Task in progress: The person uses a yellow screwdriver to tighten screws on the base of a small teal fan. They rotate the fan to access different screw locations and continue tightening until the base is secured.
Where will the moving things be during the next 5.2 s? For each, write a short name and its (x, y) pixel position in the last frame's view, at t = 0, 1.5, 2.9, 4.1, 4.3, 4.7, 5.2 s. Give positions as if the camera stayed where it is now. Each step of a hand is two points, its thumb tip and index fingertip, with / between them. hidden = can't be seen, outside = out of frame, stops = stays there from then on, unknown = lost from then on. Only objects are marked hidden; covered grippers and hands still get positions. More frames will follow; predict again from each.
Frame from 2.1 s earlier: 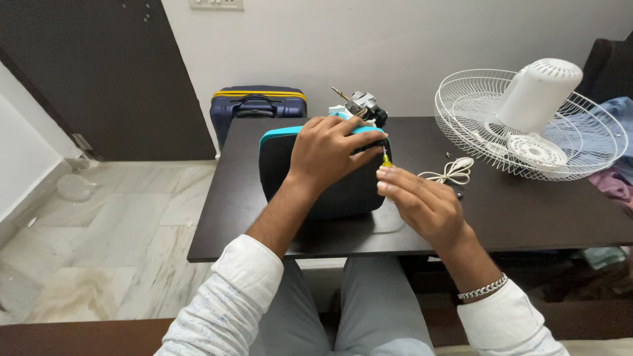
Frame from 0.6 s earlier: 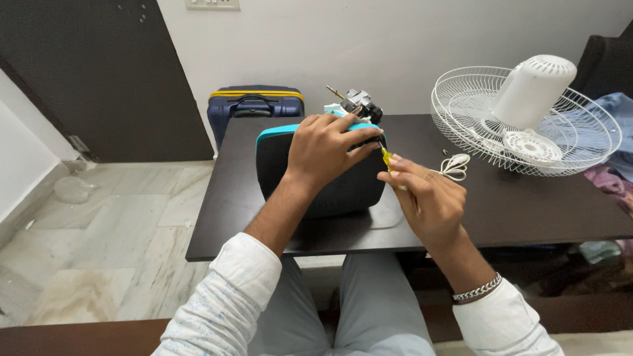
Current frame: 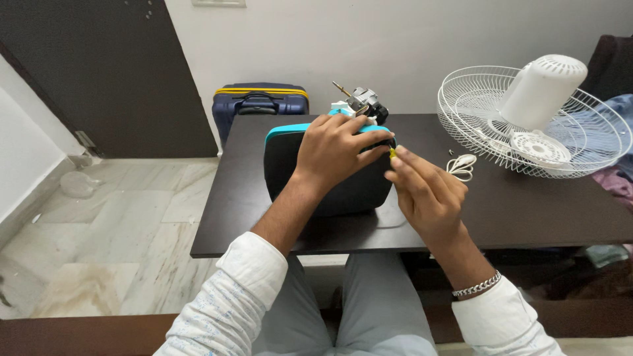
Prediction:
teal fan body with black base: (328, 170) (328, 170) (351, 163) (348, 169) stops
yellow screwdriver: (393, 155) (482, 171) (421, 189) (405, 180) (401, 184) (404, 182) (408, 178)
small black rubber foot with screw: hidden hidden (397, 187) (384, 172) (381, 177) (383, 175) (387, 171)
left hand: (386, 147)/(385, 134) (384, 148)/(391, 133) (278, 183)/(267, 147) (285, 188)/(281, 156) (285, 182)/(280, 151) (292, 176)/(272, 131) (295, 167)/(286, 133)
right hand: (386, 170)/(394, 158) (465, 167)/(468, 159) (400, 195)/(400, 185) (383, 178)/(388, 170) (380, 184)/(383, 174) (382, 182)/(386, 174) (385, 178)/(389, 170)

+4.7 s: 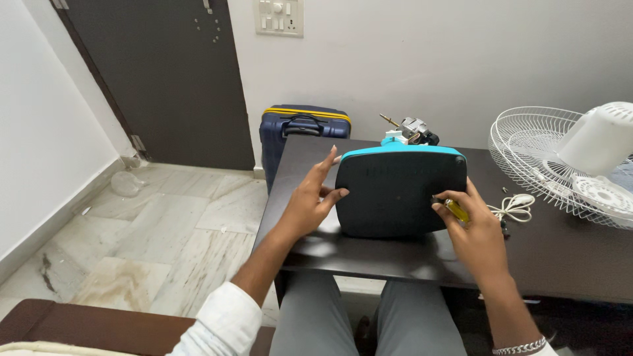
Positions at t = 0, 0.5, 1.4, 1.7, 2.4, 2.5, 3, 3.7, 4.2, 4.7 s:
yellow screwdriver: (457, 210) (461, 207) (366, 187) (364, 185) (371, 174) (372, 173) (370, 173) (395, 200) (368, 214) (366, 212)
small black rubber foot with screw: (435, 201) (439, 197) (348, 172) (347, 172) (346, 170) (347, 169) (345, 170) (340, 177) (344, 172) (343, 172)
left hand: (345, 193)/(332, 149) (349, 185)/(343, 152) (348, 184)/(342, 154) (349, 186)/(343, 154) (350, 188)/(343, 155) (351, 188)/(343, 156) (351, 189)/(340, 156) (348, 184)/(345, 166) (346, 179)/(344, 163) (347, 178)/(345, 162)
right hand: (434, 208)/(438, 200) (437, 204)/(441, 197) (354, 182)/(355, 168) (349, 178)/(354, 169) (349, 174)/(357, 174) (350, 170)/(357, 173) (348, 170)/(359, 171) (395, 176)/(390, 176) (355, 211)/(356, 198) (354, 210)/(352, 195)

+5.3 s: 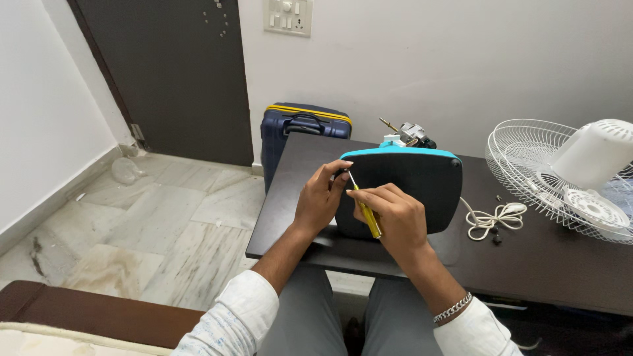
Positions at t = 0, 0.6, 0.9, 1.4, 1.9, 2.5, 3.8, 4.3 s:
yellow screwdriver: (365, 209) (364, 208) (349, 202) (348, 200) (361, 206) (384, 192) (380, 194) (444, 210)
small black rubber foot with screw: (344, 170) (345, 170) hidden hidden hidden (337, 166) (362, 184) (422, 195)
left hand: (349, 177)/(347, 162) (347, 177)/(346, 161) (341, 176)/(345, 160) (339, 175)/(342, 161) (341, 174)/(342, 158) (342, 171)/(336, 161) (346, 182)/(336, 157) (332, 212)/(323, 189)
right hand: (353, 207)/(351, 191) (351, 206)/(348, 191) (350, 197)/(339, 180) (352, 197)/(339, 179) (347, 199)/(345, 188) (360, 182)/(369, 172) (361, 191)/(365, 179) (421, 203)/(427, 197)

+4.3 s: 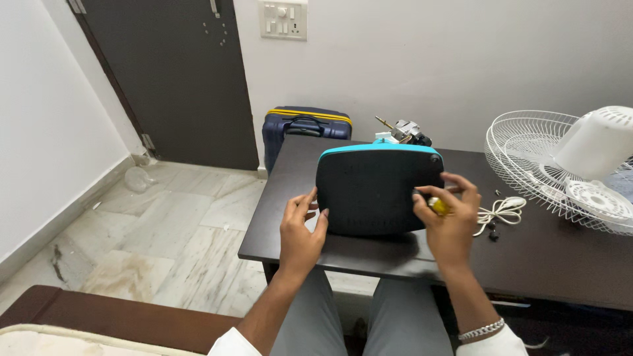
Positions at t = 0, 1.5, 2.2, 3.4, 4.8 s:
yellow screwdriver: (438, 206) (440, 216) (433, 213) (346, 171) (340, 186)
small black rubber foot with screw: (415, 192) (420, 208) (416, 199) hidden hidden
left hand: (326, 212)/(317, 188) (321, 176)/(320, 178) (327, 184)/(325, 160) (330, 186)/(329, 163) (344, 210)/(323, 172)
right hand: (415, 200)/(420, 193) (420, 214)/(422, 206) (416, 206)/(422, 195) (335, 174)/(342, 158) (333, 187)/(336, 167)

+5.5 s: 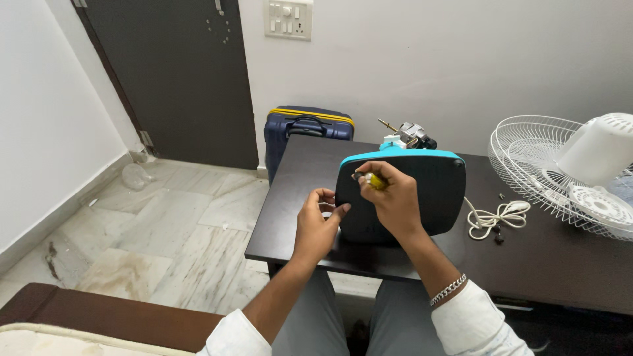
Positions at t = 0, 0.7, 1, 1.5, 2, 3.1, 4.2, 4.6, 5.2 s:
yellow screwdriver: (376, 182) (378, 184) (377, 184) (368, 182) (365, 180) (363, 173) (368, 174) (367, 178) (376, 205)
small black rubber foot with screw: (355, 177) (364, 180) (361, 179) (355, 179) hidden hidden hidden (344, 168) (344, 169)
left hand: (349, 206)/(336, 197) (344, 201)/(337, 192) (348, 203)/(335, 165) (352, 204)/(344, 167) (352, 205)/(344, 168) (349, 207)/(328, 166) (346, 204)/(339, 165) (347, 195)/(342, 166) (345, 194)/(342, 162)
right hand: (359, 179)/(359, 170) (366, 188)/(367, 171) (363, 189)/(362, 172) (358, 187)/(357, 170) (353, 186)/(355, 168) (348, 176)/(362, 168) (349, 173)/(361, 170) (347, 173)/(356, 169) (360, 195)/(370, 194)

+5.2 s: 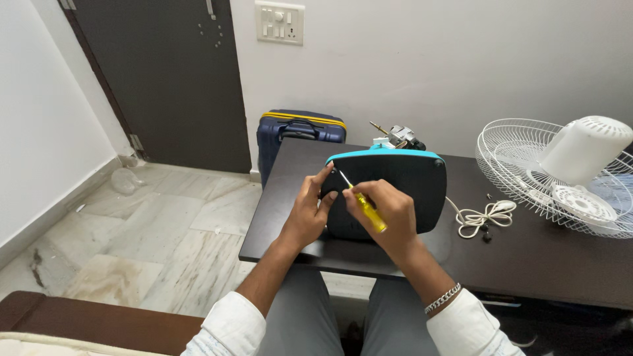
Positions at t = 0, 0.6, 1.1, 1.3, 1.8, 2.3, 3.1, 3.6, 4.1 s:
yellow screwdriver: (365, 205) (355, 206) (354, 202) (349, 201) (343, 201) (339, 199) (321, 210) (325, 206) (329, 207)
left hand: (335, 194)/(332, 163) (333, 195)/(331, 161) (336, 195)/(332, 162) (335, 197)/(329, 163) (337, 181)/(333, 164) (333, 176)/(334, 168) stops
right hand: (349, 195)/(359, 194) (338, 200)/(349, 194) (334, 198)/(350, 191) (331, 192)/(346, 192) (330, 188)/(344, 189) (330, 196)/(337, 173) (327, 229)/(308, 227) (329, 222)/(323, 216) (332, 223)/(323, 215)

